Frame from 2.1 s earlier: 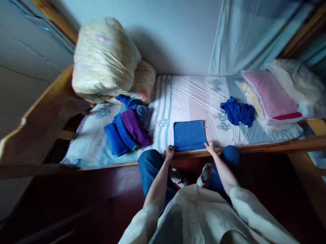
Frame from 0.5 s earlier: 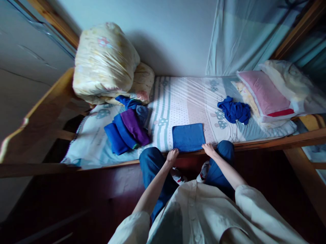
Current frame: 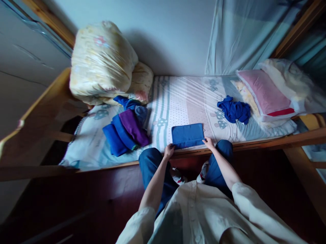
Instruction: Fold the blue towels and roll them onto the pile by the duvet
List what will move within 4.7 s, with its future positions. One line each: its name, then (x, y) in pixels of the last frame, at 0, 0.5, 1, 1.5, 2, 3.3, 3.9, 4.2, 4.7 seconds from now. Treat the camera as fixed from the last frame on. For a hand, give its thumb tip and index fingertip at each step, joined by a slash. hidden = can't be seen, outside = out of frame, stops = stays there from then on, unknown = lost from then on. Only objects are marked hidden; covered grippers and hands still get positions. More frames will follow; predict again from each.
left hand: (174, 145)/(174, 145) (174, 146)/(174, 146) (177, 151)/(178, 143) (175, 152)/(178, 145) (174, 155)/(178, 150) unknown
right hand: (203, 140)/(202, 138) (203, 141)/(203, 141) (201, 143)/(200, 139) (204, 145)/(199, 142) (204, 148)/(201, 145) (203, 141)/(204, 142) (205, 141)/(204, 138) (201, 146)/(197, 141) (202, 145)/(198, 143)

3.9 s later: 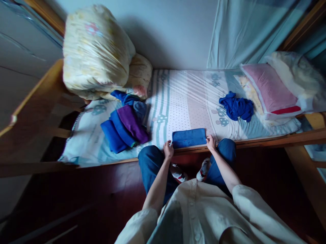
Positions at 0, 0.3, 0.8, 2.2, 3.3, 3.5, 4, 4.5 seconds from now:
small steel-blue towel: (189, 138) (189, 138) (189, 139) (190, 139) (188, 132) (181, 127) (151, 125) (131, 134)
left hand: (172, 143)/(173, 141) (178, 148)/(180, 141) (175, 149)/(180, 143) (174, 138)/(173, 138) (175, 132)/(175, 129) (174, 127)/(174, 122) (142, 132)/(138, 124) (141, 139)/(137, 138)
right hand: (206, 139)/(205, 135) (201, 144)/(198, 138) (203, 143)/(199, 141) (202, 136)/(204, 136) (193, 133)/(192, 124) (177, 130)/(176, 119) (134, 125)/(141, 119) (107, 141)/(115, 132)

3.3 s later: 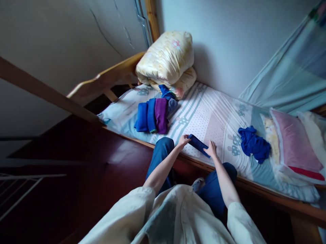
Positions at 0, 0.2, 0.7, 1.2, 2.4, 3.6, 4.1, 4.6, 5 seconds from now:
small steel-blue towel: (199, 145) (197, 138) (176, 125) (157, 124) stops
long royal-blue towel: hidden hidden hidden hidden hidden (248, 143) (235, 139) (205, 166) (211, 184)
left hand: (190, 140)/(190, 137) (192, 135)/(194, 131) (169, 127)/(168, 119) (162, 132)/(159, 129) (156, 148)/(159, 144) unknown
right hand: (204, 148)/(207, 140) (193, 139)/(197, 129) (167, 119)/(174, 117) (143, 122)/(151, 117) (176, 140)/(182, 132) (239, 152)/(238, 150) (215, 147)/(214, 146) (211, 184)/(208, 182) (214, 203)/(212, 201)

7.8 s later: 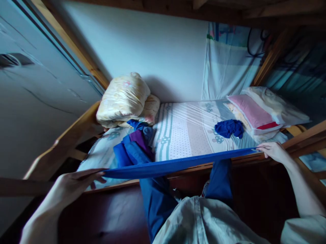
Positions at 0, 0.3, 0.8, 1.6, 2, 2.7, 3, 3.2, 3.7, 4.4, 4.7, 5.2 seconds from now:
long royal-blue towel: (181, 165) (186, 167) (190, 130) (188, 143) (189, 145) (184, 145) (184, 145) (184, 145) (184, 145) (184, 145) (184, 145) (182, 140)
crumpled royal-blue towel: (229, 129) (229, 129) (229, 129) (229, 129) (229, 129) (229, 129) (229, 129) (229, 129) (229, 129) (226, 125) (223, 125) (223, 125)
left hand: (102, 172)/(103, 176) (125, 157)/(125, 160) (143, 129)/(145, 130) (155, 161)/(156, 163) (154, 165)/(156, 168) (178, 152)/(177, 147) stops
right hand: (255, 147)/(255, 149) (248, 141)/(252, 142) (230, 120)/(229, 120) (222, 148)/(221, 148) (227, 150)/(224, 148) (195, 146)/(194, 142) (182, 150)/(181, 145) (189, 149)/(188, 143) (213, 138)/(212, 135) (220, 129)/(220, 127) (215, 131)/(214, 130) (216, 131)/(216, 130)

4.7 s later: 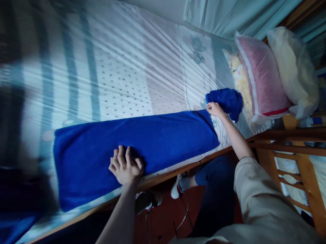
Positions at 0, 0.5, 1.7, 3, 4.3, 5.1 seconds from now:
long royal-blue towel: (143, 148) (142, 147) (137, 156) stops
left hand: (138, 157)/(130, 145) (138, 157)/(130, 145) (138, 156)/(130, 145) (151, 144)/(152, 132) (131, 157)/(125, 143) (132, 157)/(125, 143)
right hand: (207, 108)/(206, 107) (208, 107)/(208, 106) (184, 133)/(187, 121) (146, 148)/(145, 136) (168, 135)/(166, 125) (171, 164)/(170, 167)

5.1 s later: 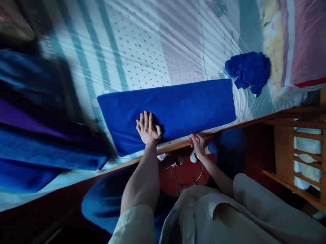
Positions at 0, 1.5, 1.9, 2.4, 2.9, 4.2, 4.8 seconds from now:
long royal-blue towel: (169, 113) (169, 113) (209, 112) (216, 114) (255, 184) hidden hidden
left hand: (159, 124)/(151, 112) (171, 112)/(172, 104) (178, 94)/(179, 94) (181, 92)/(184, 92) (173, 103)/(179, 101) unknown
right hand: (191, 132)/(190, 135) (183, 125)/(185, 130) (183, 125)/(185, 129) (183, 125)/(184, 130) (195, 137)/(197, 143) outside/(306, 153) (253, 130)/(249, 117)

